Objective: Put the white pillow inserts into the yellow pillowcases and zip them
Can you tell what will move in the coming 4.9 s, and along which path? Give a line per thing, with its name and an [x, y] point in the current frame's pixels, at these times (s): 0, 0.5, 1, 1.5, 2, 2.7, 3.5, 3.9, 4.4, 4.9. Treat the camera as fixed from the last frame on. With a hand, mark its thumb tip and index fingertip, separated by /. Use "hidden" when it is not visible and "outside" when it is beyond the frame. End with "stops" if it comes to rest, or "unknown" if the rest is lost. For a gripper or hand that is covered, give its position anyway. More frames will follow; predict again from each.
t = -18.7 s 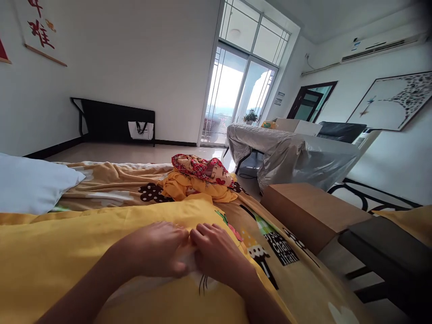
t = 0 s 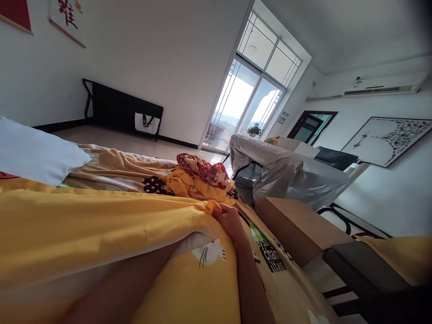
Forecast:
pillow in yellow pillowcase: [125, 243] [128, 243] [138, 244] [155, 242] [155, 253] [183, 251] [204, 259] [213, 260] [217, 259] [224, 264]
right hand: [214, 212]/[212, 215] [213, 210]/[214, 214] [231, 181]/[230, 186] [276, 152]/[265, 153] [264, 154]/[267, 162] [301, 146]/[288, 147] [293, 187]/[280, 194] [290, 181]/[281, 190] [300, 182]/[287, 186] [319, 181]/[311, 203]

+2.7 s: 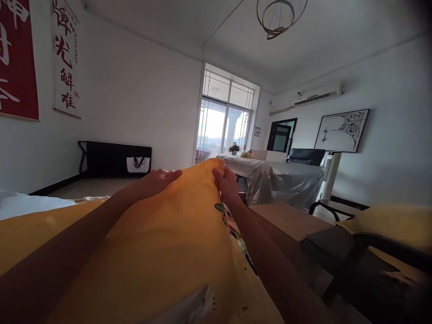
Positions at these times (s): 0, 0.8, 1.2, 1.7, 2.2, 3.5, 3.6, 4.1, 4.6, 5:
pillow in yellow pillowcase: [145, 248] [166, 256] [169, 254] [169, 250] [171, 250] [173, 249] [173, 249] [171, 248] [167, 241] [166, 244]
left hand: [182, 176]/[176, 191] [223, 187]/[213, 188] [226, 185]/[216, 189] [208, 193]/[207, 198] [216, 192]/[222, 189] [210, 194]/[216, 191] [212, 197]/[217, 196] [228, 187]/[221, 189] [216, 176]/[211, 177] [220, 176]/[214, 181]
right hand: [214, 169]/[213, 170] [225, 194]/[223, 201] [219, 190]/[220, 198] [222, 190]/[221, 194] [231, 187]/[234, 201] [228, 187]/[226, 191] [228, 187]/[225, 191] [226, 185]/[224, 190] [225, 222]/[224, 235] [235, 228]/[234, 242]

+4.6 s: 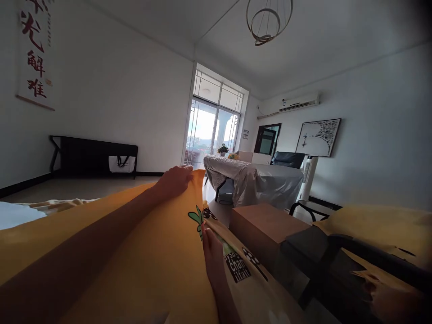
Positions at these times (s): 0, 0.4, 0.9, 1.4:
pillow in yellow pillowcase: [128, 257] [127, 259] [124, 265] [108, 279]
left hand: [193, 178]/[187, 179] [197, 177]/[190, 183] [196, 178]/[194, 180] [116, 217]/[107, 231]
right hand: [201, 229]/[200, 243] [212, 235]/[212, 249] [190, 193]/[190, 193] [197, 192]/[196, 196]

